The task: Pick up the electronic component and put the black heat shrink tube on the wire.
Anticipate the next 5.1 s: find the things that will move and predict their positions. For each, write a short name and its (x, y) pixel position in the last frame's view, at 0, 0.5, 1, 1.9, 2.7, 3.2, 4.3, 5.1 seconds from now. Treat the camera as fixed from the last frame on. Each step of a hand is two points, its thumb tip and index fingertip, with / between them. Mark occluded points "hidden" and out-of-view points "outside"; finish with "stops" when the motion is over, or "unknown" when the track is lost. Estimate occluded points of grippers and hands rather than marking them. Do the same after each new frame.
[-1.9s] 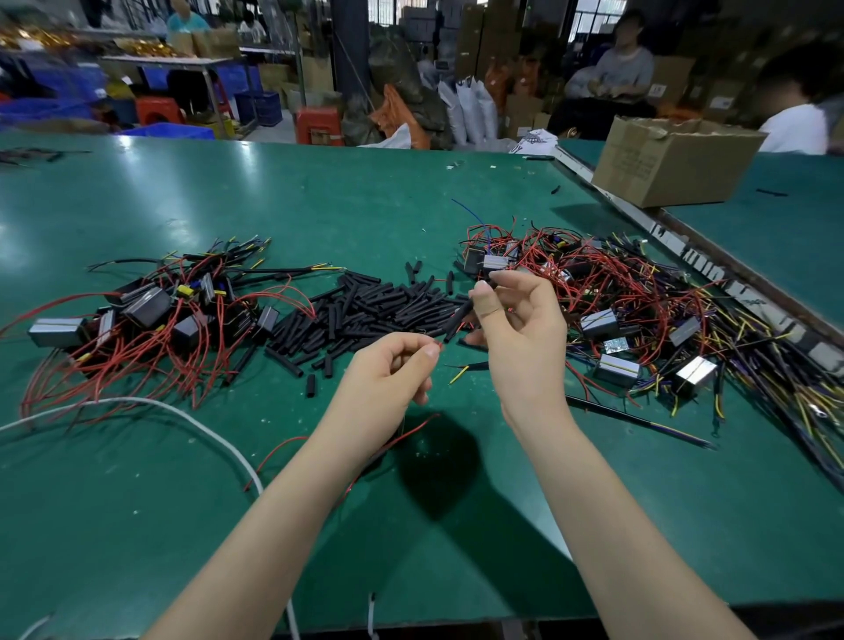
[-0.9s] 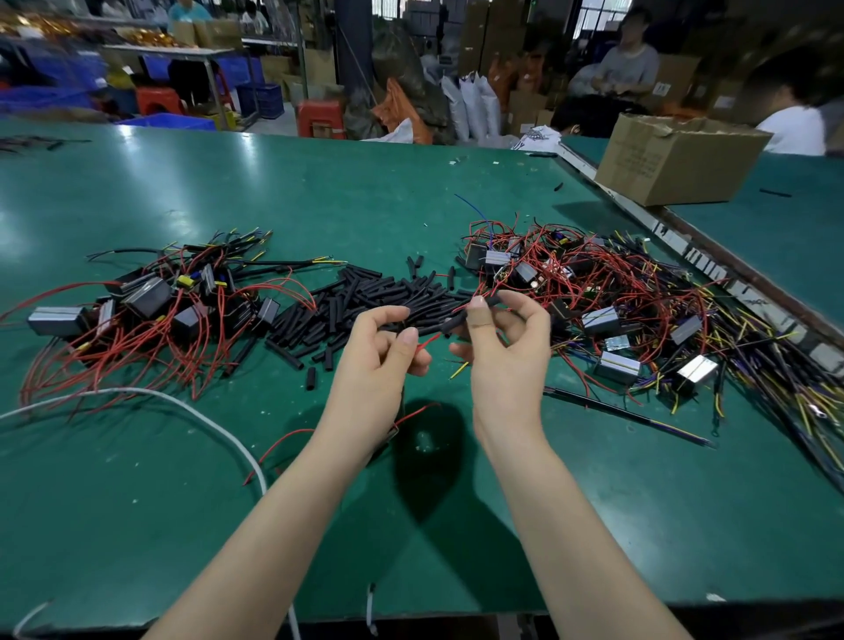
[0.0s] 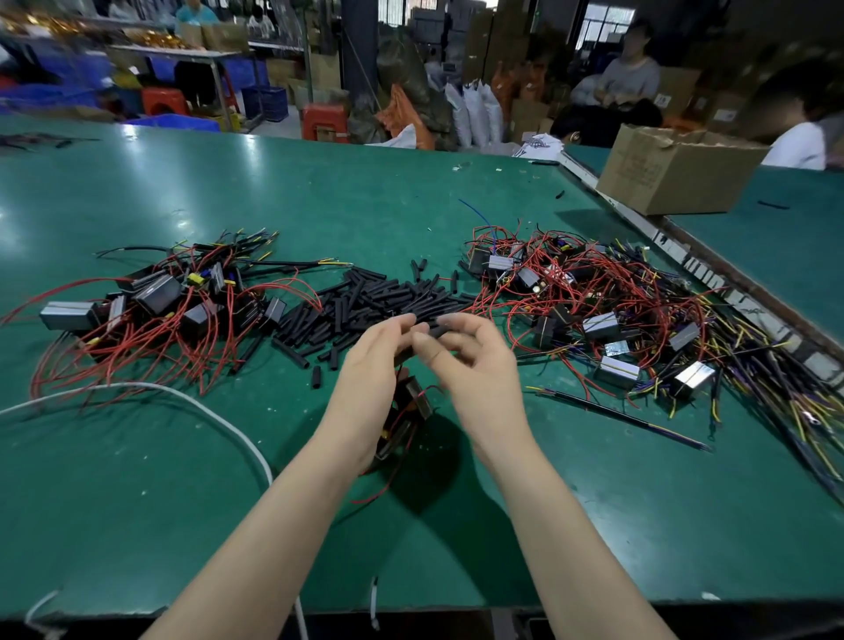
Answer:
electronic component with red wires: (404, 416) (414, 427) (437, 422) (420, 416) (425, 427) (409, 440) (418, 457) (420, 456)
black heat shrink tube: (434, 331) (443, 332) (468, 355) (455, 343) (444, 375) (411, 380) (421, 396) (421, 396)
black heat shrink tube: hidden hidden hidden hidden hidden hidden (475, 299) (456, 338)
left hand: (392, 321)/(420, 318) (428, 335)/(437, 355) (451, 358)/(453, 386) (445, 346)/(453, 354) (418, 334)/(446, 345) (429, 346)/(432, 358) (441, 364)/(447, 380) (439, 365)/(427, 362)
right hand: (417, 334)/(440, 319) (455, 322)/(440, 341) (513, 302)/(505, 313) (496, 291)/(488, 303) (481, 307)/(477, 309) (485, 274)/(490, 261) (468, 297)/(478, 283) (454, 329)/(464, 310)

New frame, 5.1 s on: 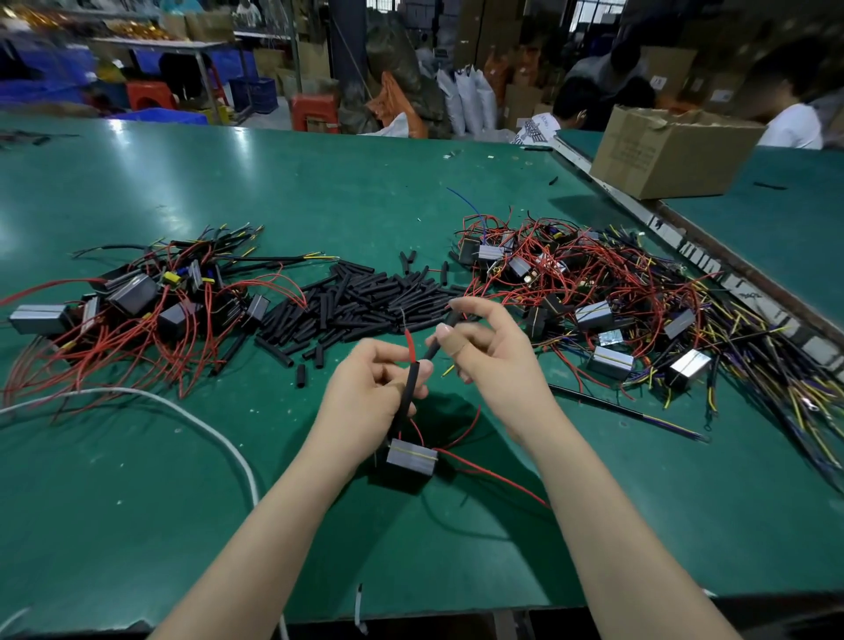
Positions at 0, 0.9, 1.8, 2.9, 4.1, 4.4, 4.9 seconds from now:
electronic component with red wires: (406, 457) (397, 469) (408, 418) (426, 425) (422, 443) (417, 452) (400, 450)
black heat shrink tube: (406, 395) (411, 400) (425, 371) (377, 349) (437, 373) (430, 369) (417, 363)
black heat shrink tube: (442, 334) (427, 370) (445, 359) hidden hidden hidden hidden
left hand: (425, 362)/(412, 360) (427, 376)/(425, 385) (422, 420)/(409, 389) (422, 330)/(430, 334) (440, 327)/(477, 346) (450, 341)/(440, 370) (448, 345)/(442, 374)
right hand: (439, 325)/(449, 305) (435, 337)/(424, 348) (453, 330)/(449, 347) (406, 388)/(415, 388) (452, 335)/(455, 332) (462, 335)/(459, 331) (452, 336)/(469, 346)

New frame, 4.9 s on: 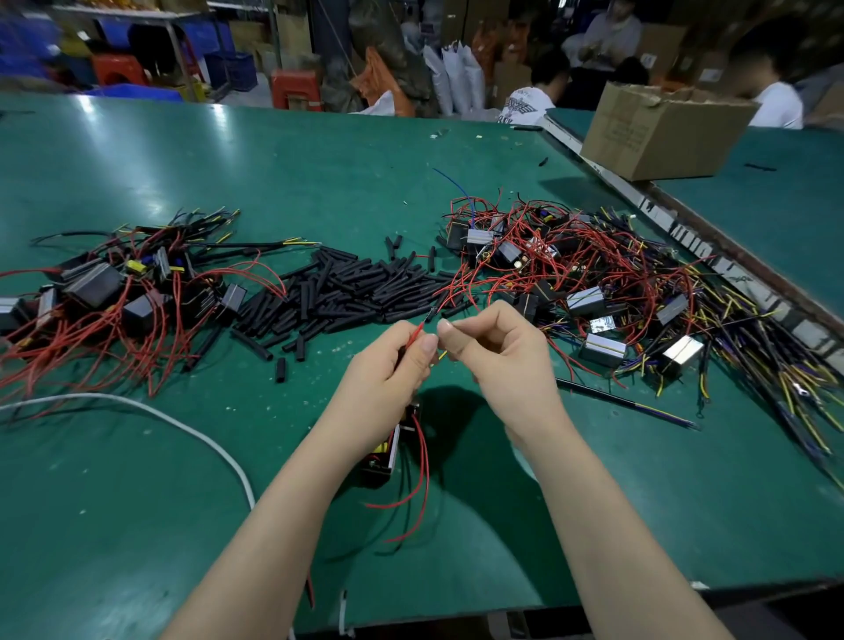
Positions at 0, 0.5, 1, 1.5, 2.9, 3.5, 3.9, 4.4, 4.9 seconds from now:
black heat shrink tube: (401, 356) hidden hidden hidden (363, 353) (383, 359) (386, 364) (391, 376) (397, 388)
black cable with yellow and purple wires: (514, 347) (514, 347) (514, 347) (436, 311) (415, 340) (465, 356) (463, 362) (456, 371) (465, 364)
left hand: (434, 337)/(427, 367) (432, 339)/(433, 372) (388, 318)/(396, 345) (391, 315)/(400, 343) (404, 329)/(409, 334) (409, 335)/(418, 332) (420, 340)/(411, 341) (412, 334)/(439, 340) (391, 332)/(437, 336)
right hand: (437, 327)/(456, 338) (442, 322)/(442, 339) (458, 319)/(450, 307) (449, 305)/(451, 305) (441, 346)/(414, 321) (452, 335)/(441, 316) (448, 339)/(437, 316) (435, 347)/(422, 323) (444, 338)/(430, 315)

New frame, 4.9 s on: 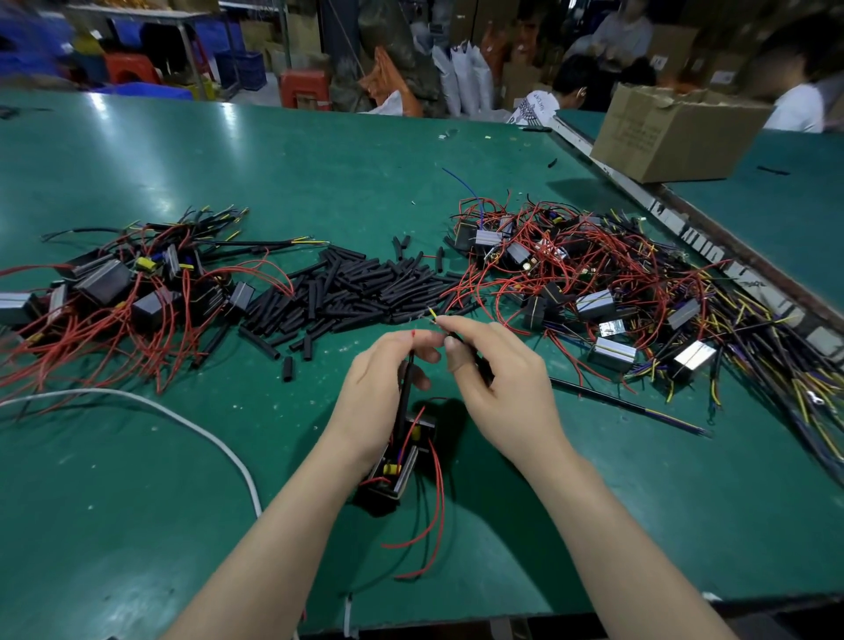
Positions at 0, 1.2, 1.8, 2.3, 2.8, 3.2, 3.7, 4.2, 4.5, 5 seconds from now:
electronic component with red wires: (400, 461) (399, 462) (397, 461) (396, 463) (397, 465) (398, 463) (398, 464) (383, 465) (384, 467) (376, 473)
left hand: (400, 332)/(446, 337) (422, 328)/(470, 352) (432, 343)/(433, 331) (426, 339)/(436, 329) (432, 349)/(441, 344) (421, 325)/(452, 360) (451, 352)/(446, 363) (438, 347)/(436, 360) (438, 353)/(438, 360) (457, 370)/(444, 372)
right hand: (453, 339)/(439, 316) (442, 347)/(428, 328) (440, 347)/(430, 332) (446, 341)/(432, 330) (449, 335)/(441, 341) (449, 331)/(441, 335) (453, 334)/(448, 343) (459, 338)/(454, 323) (455, 350)/(434, 328) (458, 369)/(450, 365)

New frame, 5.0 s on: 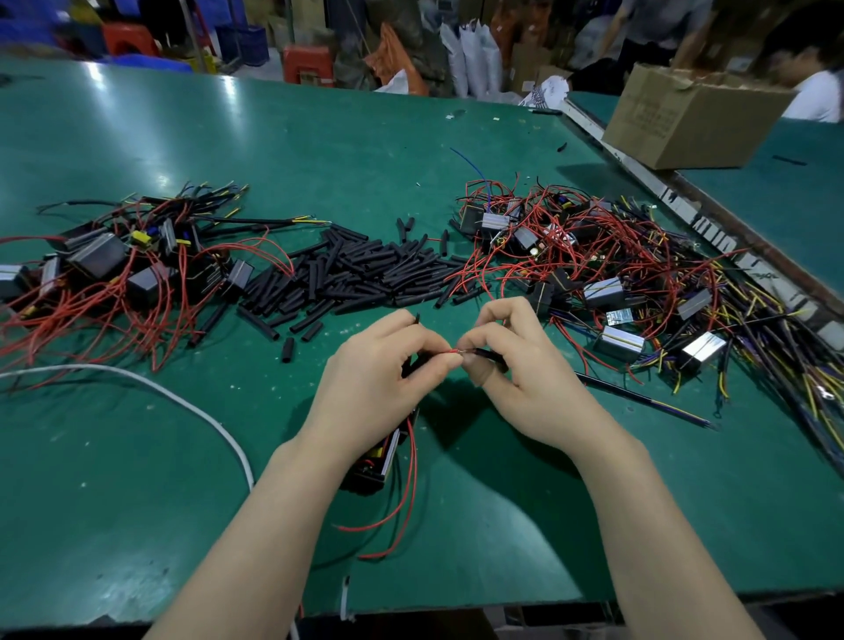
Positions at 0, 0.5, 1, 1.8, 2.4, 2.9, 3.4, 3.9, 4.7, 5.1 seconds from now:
electronic component with red wires: (376, 457) (380, 457) (367, 454) (347, 450) (350, 461) (353, 461) (357, 461) (358, 462) (359, 463) (365, 441)
black cable with yellow and purple wires: (493, 358) (525, 369) (556, 379) (486, 368) (492, 362) (490, 371) (515, 396) (501, 387) (527, 435) (531, 454)
left hand: (462, 354)/(447, 356) (461, 351)/(444, 379) (453, 349)/(452, 364) (431, 341)/(436, 352) (431, 354)/(434, 366) (431, 358)/(432, 366) (432, 350)/(439, 362) (434, 373)/(431, 373) (426, 361)/(457, 365) (423, 347)/(453, 339)
right hand: (462, 354)/(454, 349) (463, 344)/(455, 334) (461, 352)/(461, 347) (434, 374)/(430, 372) (432, 352)/(437, 369) (434, 357)/(444, 380) (444, 358)/(436, 345) (438, 398)/(442, 407) (461, 342)/(444, 384) (457, 352)/(441, 369)

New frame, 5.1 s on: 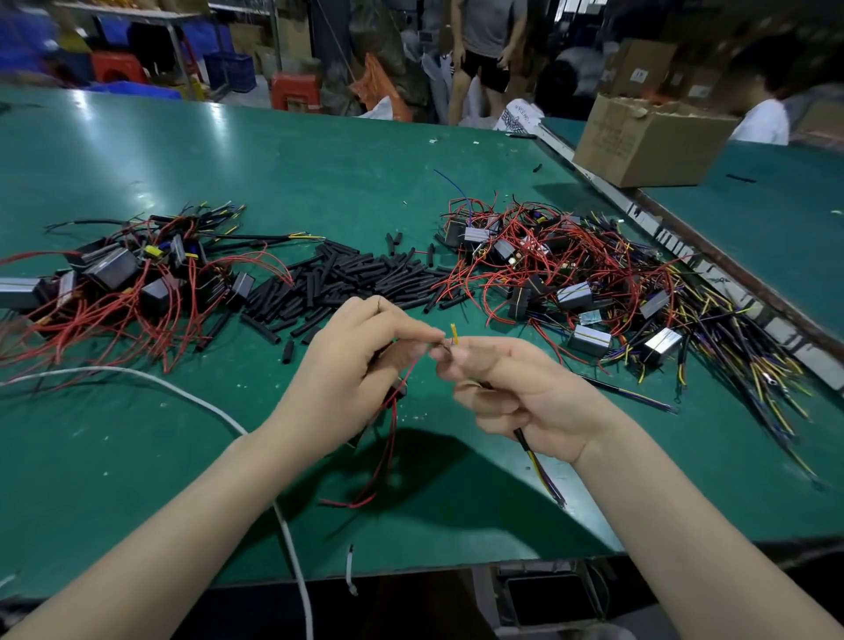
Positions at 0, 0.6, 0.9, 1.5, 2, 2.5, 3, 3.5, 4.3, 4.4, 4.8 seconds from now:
electronic component with red wires: (369, 422) (378, 421) (382, 420) (366, 457) (361, 474) (364, 447) (336, 313) (352, 434) hidden hidden hidden
black cable with yellow and purple wires: (512, 425) (505, 412) (515, 413) (519, 383) (518, 385) (503, 394) (513, 445) (501, 370) (487, 362) (486, 362) (504, 377)
left hand: (417, 340)/(443, 333) (423, 341)/(429, 336) (431, 341)/(426, 344) (442, 342)/(439, 379) (444, 373)/(437, 392) (443, 368)/(434, 383) (424, 339)/(419, 352) (426, 325)/(429, 343) (424, 337)/(430, 344) (426, 331)/(436, 343) (452, 342)/(452, 352)
right hand: (447, 343)/(433, 356) (441, 331)/(436, 364) (442, 339)/(443, 361) (452, 351)/(449, 349) (454, 355)/(455, 356) (450, 362)/(457, 364) (443, 369)/(447, 370) (445, 348)/(441, 338) (446, 355)/(450, 329) (447, 359)/(452, 325) (457, 367)/(434, 333)

